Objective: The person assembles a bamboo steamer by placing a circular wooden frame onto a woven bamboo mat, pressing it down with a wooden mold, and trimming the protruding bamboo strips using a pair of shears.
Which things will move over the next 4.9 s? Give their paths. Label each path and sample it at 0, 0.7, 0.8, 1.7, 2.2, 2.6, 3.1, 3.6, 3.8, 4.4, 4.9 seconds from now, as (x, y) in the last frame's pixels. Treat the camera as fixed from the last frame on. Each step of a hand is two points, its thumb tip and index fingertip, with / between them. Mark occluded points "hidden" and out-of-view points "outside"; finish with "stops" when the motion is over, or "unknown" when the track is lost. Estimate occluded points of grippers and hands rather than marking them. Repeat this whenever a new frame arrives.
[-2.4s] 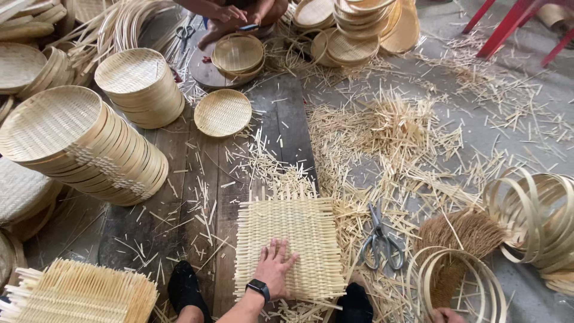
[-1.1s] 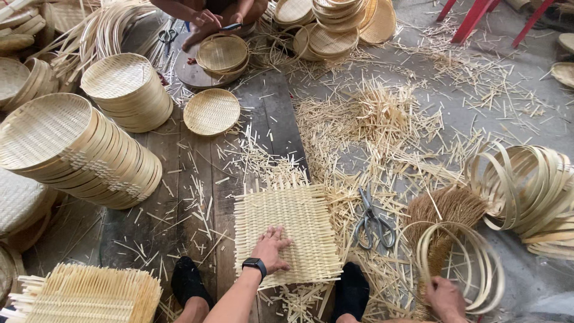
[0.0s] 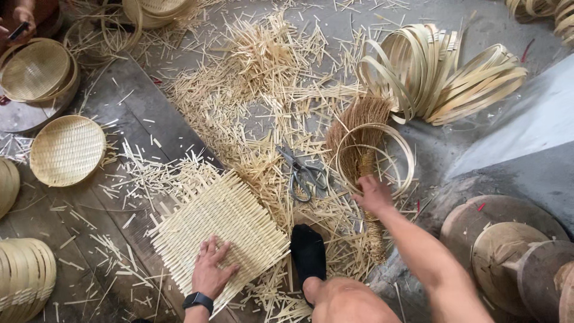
bamboo hoop: (376, 161) (384, 161) (386, 161) (262, 236) (255, 252) (249, 264) (216, 258) (208, 260) (212, 264) (197, 257) (229, 243)
left hand: (239, 266)/(228, 242) (239, 263)/(229, 240) (239, 263)/(230, 239) (190, 221)/(205, 225) (183, 230)/(209, 237) (162, 254)/(196, 270) (142, 256)/(159, 259) (135, 263)/(147, 280) (141, 261)/(145, 284) (120, 267)/(133, 280) (191, 274)/(185, 272)
right hand: (352, 194)/(359, 184) (365, 183)/(366, 181) (367, 184)/(368, 184) (211, 211)/(212, 197) (196, 270)/(200, 260) (182, 268)/(197, 263) (219, 201)/(219, 205) (223, 198)/(230, 218) (222, 202)/(244, 218) (237, 187)/(237, 202) (258, 211)/(259, 203)

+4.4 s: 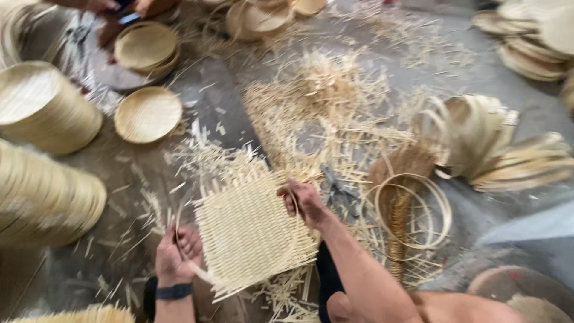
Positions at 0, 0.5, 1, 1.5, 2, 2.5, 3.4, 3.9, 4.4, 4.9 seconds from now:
woven bamboo mat: (256, 233) (256, 233) (256, 233) (256, 233) (256, 233) (256, 233) (254, 232) (254, 243) stops
bamboo hoop: (237, 233) (257, 235) (256, 241) (256, 241) (257, 244) (253, 243) (254, 240) (256, 247) stops
left hand: (171, 221)/(179, 236) (215, 253)/(210, 250) (217, 263)/(211, 259) (221, 266)/(213, 261) (218, 261)/(214, 263) (217, 257)/(211, 257) (235, 209)/(237, 206) (239, 211)/(238, 218) (243, 210)/(238, 222) (227, 217)/(228, 234)
right hand: (287, 182)/(283, 195) (291, 213)/(293, 207) (288, 222)/(292, 216) (287, 216)/(292, 215) (289, 219)/(293, 217) (271, 238)/(273, 216) (249, 285)/(240, 257) (246, 209)/(247, 209) (261, 202)/(268, 214) (262, 202)/(271, 216)

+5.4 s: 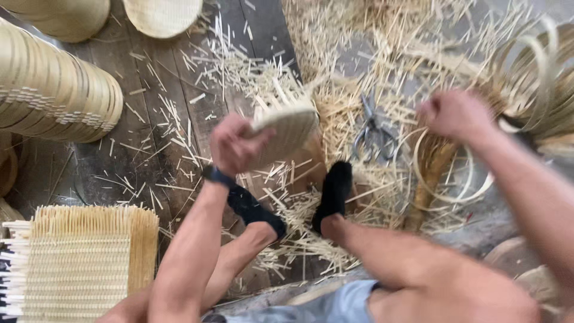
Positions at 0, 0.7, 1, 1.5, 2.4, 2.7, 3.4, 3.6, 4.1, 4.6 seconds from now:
woven bamboo mat: (283, 127) (265, 168) (270, 162) (275, 168) (283, 160) (285, 158) (285, 162) (288, 163) (283, 165) (287, 148)
bamboo hoop: (283, 133) (264, 168) (270, 162) (275, 167) (283, 159) (284, 156) (285, 161) (288, 162) (283, 164) (288, 148)
metal shears: (372, 130) (369, 138) (376, 133) (343, 144) (335, 153) (341, 145) (345, 137) (328, 139) (320, 138) (329, 125)
round wooden mold: (296, 154) (264, 168) (270, 162) (275, 167) (282, 158) (284, 156) (286, 161) (288, 162) (284, 164) (289, 148)
left hand: (266, 137)/(253, 138) (287, 159)/(241, 153) (291, 173)/(254, 136) (289, 186)/(278, 143) (316, 162)/(275, 134) (316, 163)/(278, 133) (309, 185)/(293, 139) (306, 189)/(299, 140) (303, 175)/(284, 133) (300, 170)/(300, 123)
right hand: (412, 113)/(425, 123) (362, 156)/(370, 157) (359, 149)/(368, 155) (336, 160)/(346, 161) (341, 166)/(356, 158) (347, 150)/(361, 144) (350, 148)/(365, 146) (343, 148)/(358, 140) (340, 149)/(347, 137) (347, 135)/(352, 127)

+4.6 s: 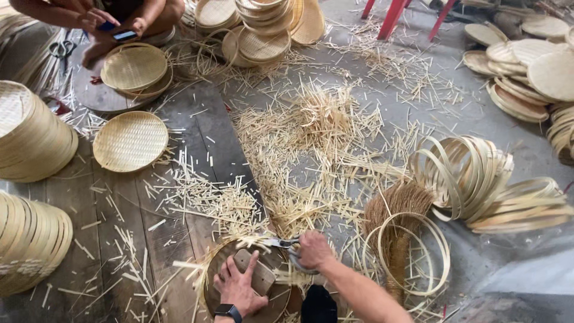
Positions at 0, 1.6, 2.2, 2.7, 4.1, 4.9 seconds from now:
woven bamboo mat: (247, 280) (251, 262) (249, 260) (250, 261) (252, 283) hidden
bamboo hoop: (247, 280) (249, 263) (248, 262) (248, 262) (253, 287) (246, 299)
metal shears: (285, 246) (282, 237) (287, 235) (284, 235) (284, 250) (318, 237)
round wooden mold: (248, 280) (254, 262) (252, 259) (252, 260) (252, 280) (245, 293)
left hand: (262, 303)/(257, 251) (265, 283)/(249, 245) (273, 276)/(247, 241) (272, 269)/(244, 242) (277, 306)/(259, 260) (228, 237)/(222, 229)
right hand: (305, 253)/(308, 244) (303, 224)/(305, 227) (306, 239)/(311, 235) (305, 240)/(309, 231) (302, 251)/(312, 252) (295, 264)/(300, 260)

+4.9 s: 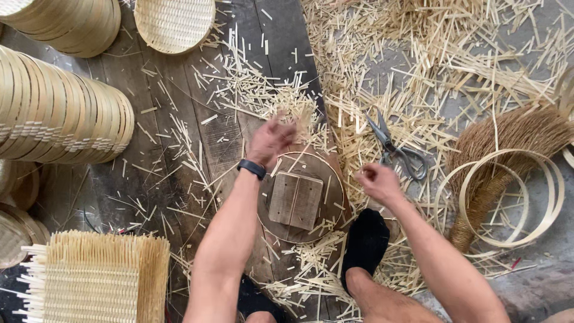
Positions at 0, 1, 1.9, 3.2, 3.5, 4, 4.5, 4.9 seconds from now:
woven bamboo mat: hidden hidden hidden (312, 155) (298, 167) (243, 105) (181, 10) (181, 10)
bamboo hoop: (300, 197) (304, 202) (306, 198) (309, 158) (295, 169) (242, 105) (181, 10) (181, 10)
round wooden mold: (298, 197) (298, 197) (298, 197) (317, 178) (322, 184) (380, 190) (345, 184) (277, 184)
left hand: (288, 135)/(282, 123) (310, 157)/(305, 157) (267, 186)/(263, 186) (281, 191)/(280, 168) (258, 176)/(262, 168) (198, 122)/(199, 120) (300, 184)/(307, 185) (209, 221)/(184, 203)
right hand: (357, 177)/(365, 174) (338, 187)/(343, 187) (344, 194)/(348, 196) (302, 206)/(338, 155) (330, 204)/(341, 164) (398, 201)/(393, 180) (367, 187)/(353, 181) (315, 193)/(310, 197)

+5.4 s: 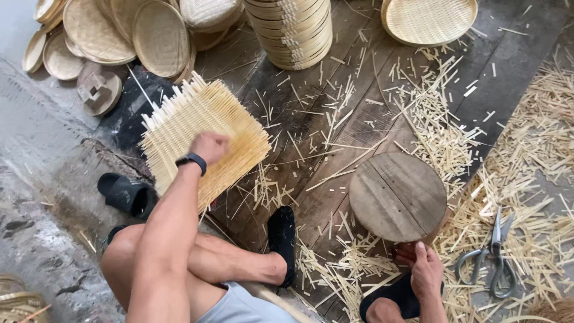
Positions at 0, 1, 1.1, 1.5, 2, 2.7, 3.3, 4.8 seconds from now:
bamboo hoop: outside outside outside outside outside outside outside (454, 279)
woven bamboo mat: (199, 139) (399, 206) (401, 207) (409, 206) (414, 208) stops
left hand: (227, 141)/(223, 140) (359, 184)/(349, 169) (358, 185)/(351, 174) (360, 185)/(355, 177) (366, 178)/(346, 148) (426, 192)/(416, 173) (451, 228)/(446, 240) (391, 145)/(378, 160)
right hand: (421, 243)/(410, 242) (441, 233)/(447, 231) (441, 233)/(447, 232) (452, 236)/(468, 239) outside outside (477, 255)/(490, 253) (536, 239)/(515, 263)

